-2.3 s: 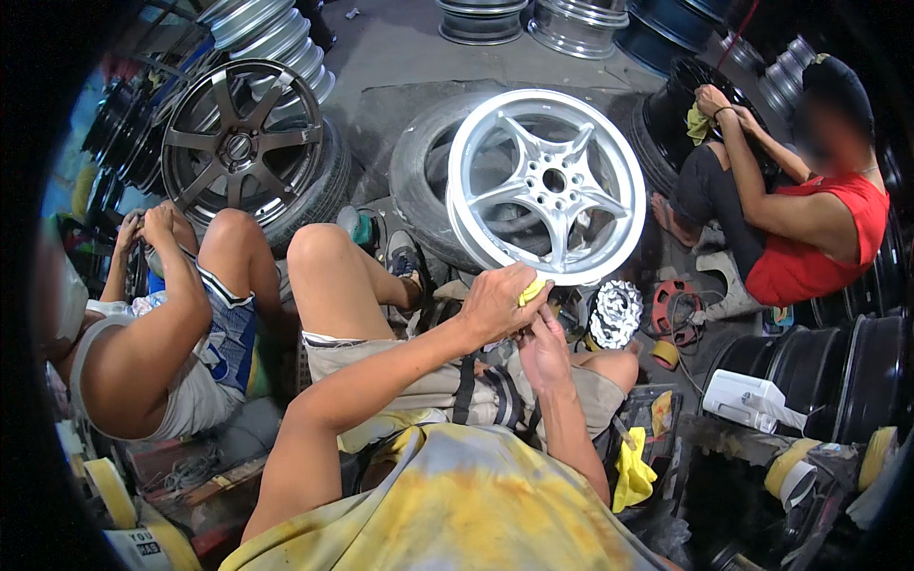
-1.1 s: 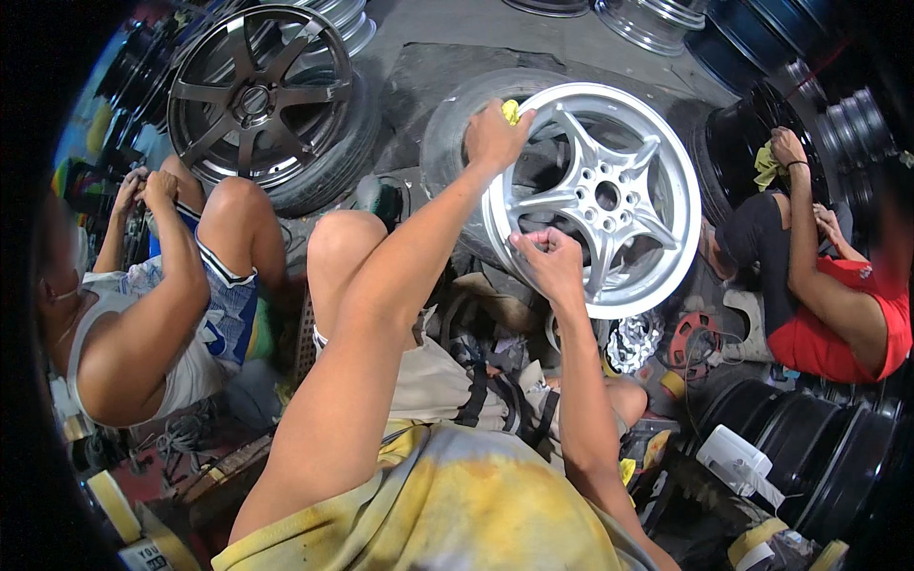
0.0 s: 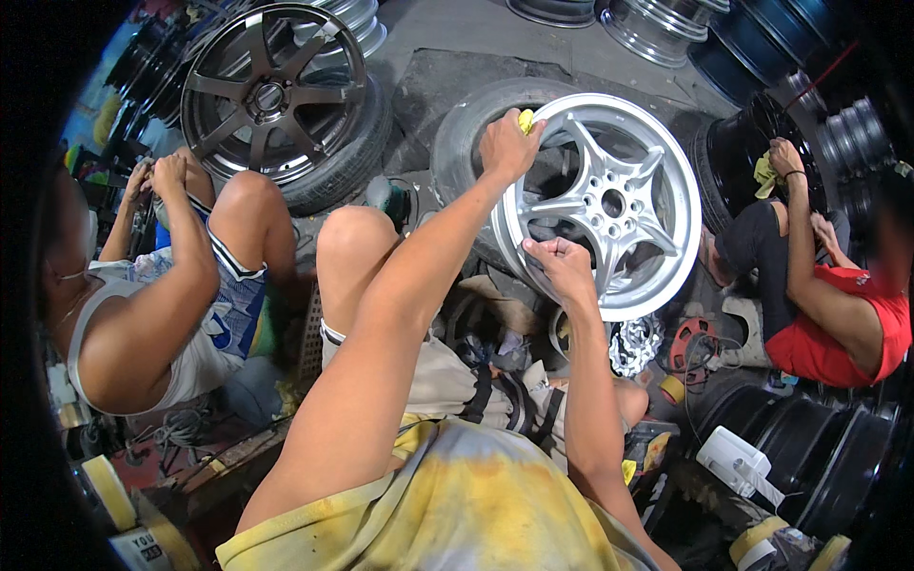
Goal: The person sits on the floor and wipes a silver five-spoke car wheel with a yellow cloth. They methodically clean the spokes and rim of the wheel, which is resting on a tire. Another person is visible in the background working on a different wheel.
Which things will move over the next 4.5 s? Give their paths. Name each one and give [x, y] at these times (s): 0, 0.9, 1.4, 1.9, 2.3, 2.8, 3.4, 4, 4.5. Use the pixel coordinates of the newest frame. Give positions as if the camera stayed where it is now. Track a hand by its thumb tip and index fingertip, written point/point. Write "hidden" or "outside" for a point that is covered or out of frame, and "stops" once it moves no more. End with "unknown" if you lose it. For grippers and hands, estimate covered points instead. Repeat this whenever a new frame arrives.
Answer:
yellow cloth: [526, 121] [526, 119] [544, 328] [567, 293] [541, 277] [574, 160] [584, 133] [589, 139] [606, 152]
small gray sandpaper piece: [537, 248] [525, 194] [614, 336] [645, 368] [626, 316] [625, 308] [625, 300] [615, 303] [589, 301]
left hand: [544, 123]/[520, 125] [544, 118]/[528, 131] [558, 315]/[546, 309] [556, 313]/[576, 288] [528, 286]/[541, 279] [568, 156]/[578, 139] [574, 133]/[588, 116] [580, 139]/[592, 123] [595, 150]/[601, 140]
right hand: [526, 240]/[532, 251] [520, 191]/[534, 196] [606, 329]/[610, 324] [645, 363]/[652, 353] [617, 321]/[620, 310] [618, 321]/[618, 312] [629, 307]/[627, 302] [621, 313]/[617, 306] [592, 306]/[593, 297]

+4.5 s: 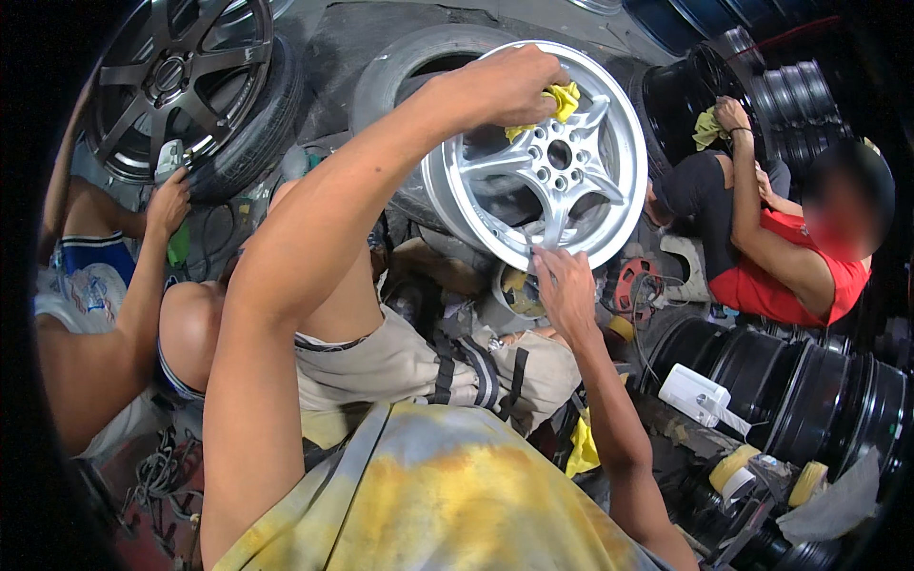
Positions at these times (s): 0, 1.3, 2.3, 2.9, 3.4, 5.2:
yellow cloth: [557, 103] [558, 155] [565, 128] [544, 101] [548, 104] [526, 81]
small gray sandpaper piece: [537, 257] [504, 236] [608, 217] [603, 222] [599, 227] [619, 236]
left hand: [546, 101]/[551, 90] [542, 155]/[551, 146] [547, 120]/[560, 112] [522, 93]/[536, 80] [531, 100]/[541, 93] [516, 77]/[525, 65]
right hand: [541, 262]/[540, 252] [508, 246]/[503, 237] [607, 236]/[612, 233] [595, 249]/[594, 242] [604, 238]/[601, 232] [608, 257]/[612, 252]

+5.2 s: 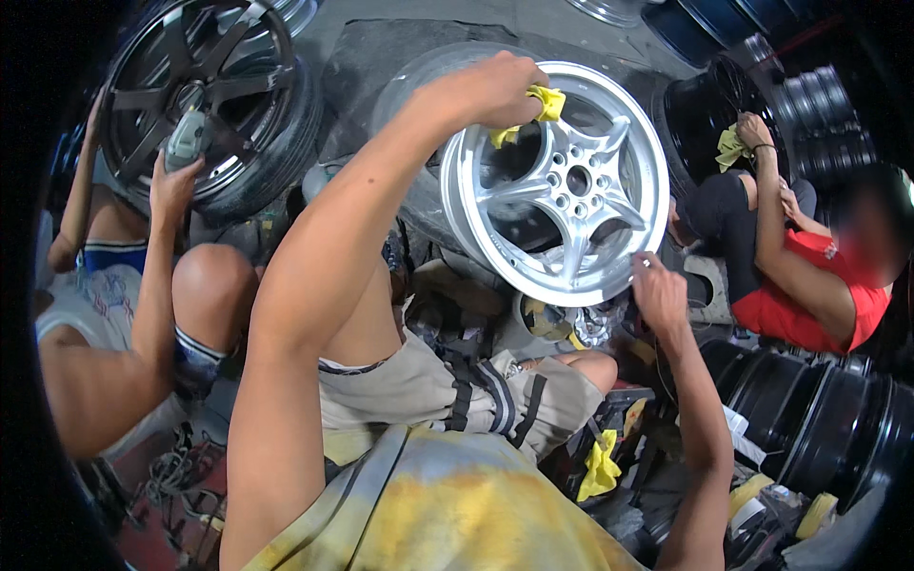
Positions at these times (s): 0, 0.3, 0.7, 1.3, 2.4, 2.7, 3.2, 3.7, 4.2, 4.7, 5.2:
yellow cloth: [541, 106] [470, 120] [473, 203] [536, 76] [510, 91] [511, 94] [511, 64] [498, 149] [504, 158] [505, 189] [560, 277]
small gray sandpaper piece: [638, 261] [580, 289] [581, 293] [582, 303] [529, 279] [538, 283] [482, 181] [492, 217] [495, 188] [500, 231] [623, 287]
left hand: [530, 102]/[540, 88] [470, 126]/[457, 122] [494, 209]/[475, 213] [549, 93]/[522, 82] [514, 111]/[502, 112] [520, 110]/[501, 105] [515, 81]/[508, 63] [474, 158]/[506, 120] [475, 155]/[502, 140] [478, 191]/[496, 167] [567, 311]/[569, 300]
right hand: [627, 283]/[632, 277] [594, 282]/[592, 284] [640, 208]/[638, 204] [582, 320]/[585, 297] [535, 304]/[533, 280] [538, 310]/[537, 287] [483, 213]/[487, 189] [488, 230]/[493, 217] [488, 196]/[493, 196] [505, 237]/[506, 235] [624, 294]/[626, 287]

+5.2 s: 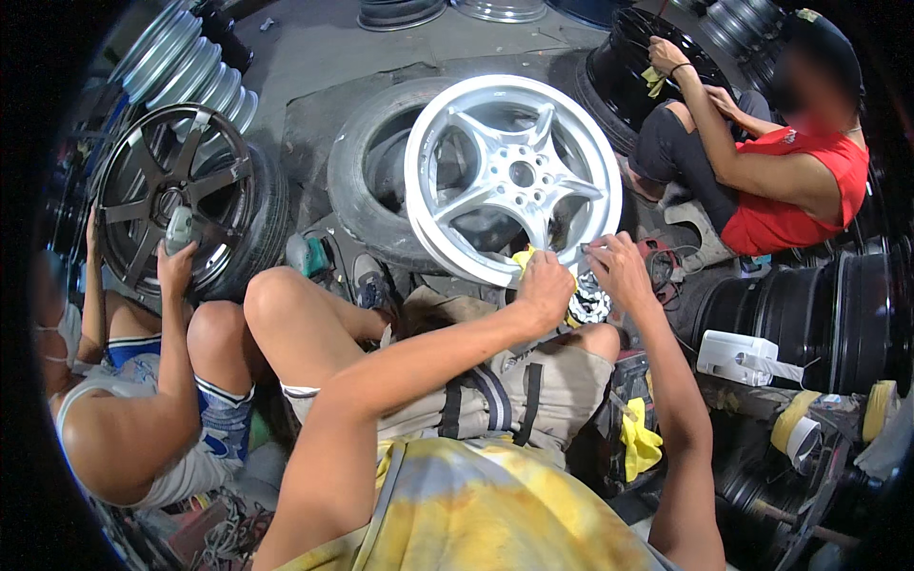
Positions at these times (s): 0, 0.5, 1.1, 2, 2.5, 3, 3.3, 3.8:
yellow cloth: [528, 263] [452, 153] [435, 123] [469, 112] [471, 114] [457, 110] [425, 104] [435, 107]
small gray sandpaper piece: [591, 251] [533, 280] [531, 283] [561, 264] [578, 253] [530, 220] [542, 224] hidden
left hand: [544, 292]/[544, 282] [435, 141]/[450, 129] [415, 113]/[428, 102] [448, 103]/[463, 88] [453, 102]/[467, 92] [438, 98]/[453, 87] [409, 96]/[422, 84] [418, 99]/[431, 85]
right hand: [594, 258]/[594, 251] [540, 282]/[537, 273] [545, 279]/[538, 272] [485, 263]/[477, 259] [581, 255]/[581, 239] [524, 223]/[541, 219] [531, 234]/[547, 228] [517, 216]/[526, 202]

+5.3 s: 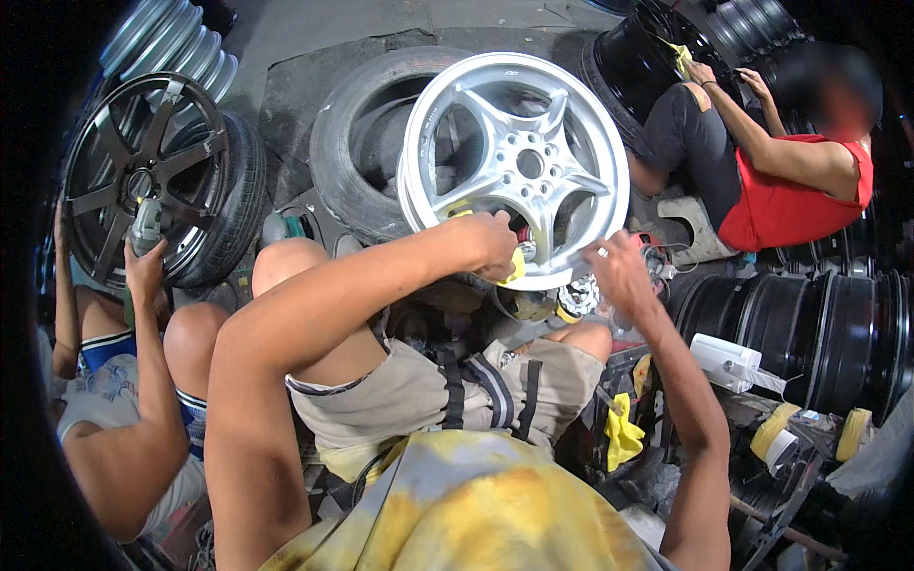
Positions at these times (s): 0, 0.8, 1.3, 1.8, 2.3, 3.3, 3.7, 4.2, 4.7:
yellow cloth: [511, 263] [501, 209] [516, 205] [504, 219] [477, 242] [429, 284] [410, 301] [577, 199] [574, 212]
small gray sandpaper piece: [583, 263] [566, 273] [545, 281] [595, 262] [628, 202] [610, 234] [556, 278] [602, 339] [615, 359]
left hand: [492, 267]/[485, 254] [470, 222]/[475, 208] [491, 217]/[492, 201] [507, 219]/[518, 204] [493, 272]/[493, 271] [463, 299]/[468, 274] [440, 304]/[445, 267] [572, 221]/[567, 195] [615, 213]/[616, 192]
right hand: [592, 273]/[582, 264] [581, 277]/[570, 269] [556, 283]/[545, 274] [596, 279]/[585, 267] [631, 221]/[626, 203] [618, 237]/[611, 229] [570, 275]/[561, 269] [614, 340]/[607, 326] [619, 360]/[620, 359]

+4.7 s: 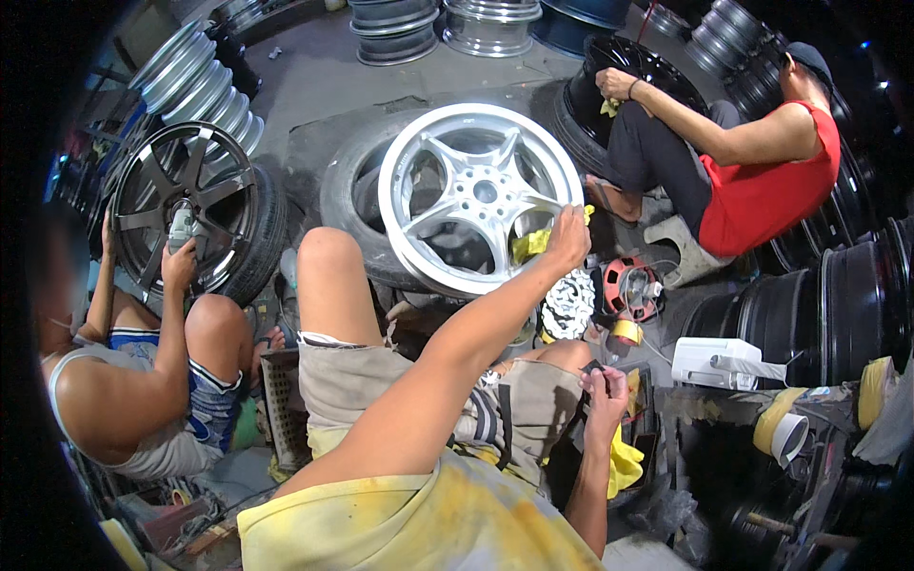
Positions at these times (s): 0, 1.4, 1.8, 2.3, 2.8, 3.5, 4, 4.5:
yellow cloth: [543, 237] [420, 245] [374, 182] [339, 127] [365, 124] [371, 122] [384, 122] [363, 231]
small gray sandpaper piece: [593, 370] [581, 226] [556, 278] [537, 290] [508, 295] [512, 291] [493, 273] hidden
left hand: [581, 233]/[580, 214] [408, 252]/[416, 233] [356, 179]/[350, 168] [349, 103]/[349, 109] [378, 106]/[370, 113] [380, 111]/[368, 114] [389, 125]/[377, 116] [394, 216]/[380, 221]
right hand: [597, 370]/[599, 370] [581, 244]/[577, 230] [562, 284]/[554, 276] [536, 307]/[530, 291] [514, 305]/[510, 292] [510, 287]/[511, 285] [494, 278]/[497, 279] [577, 207]/[576, 205]

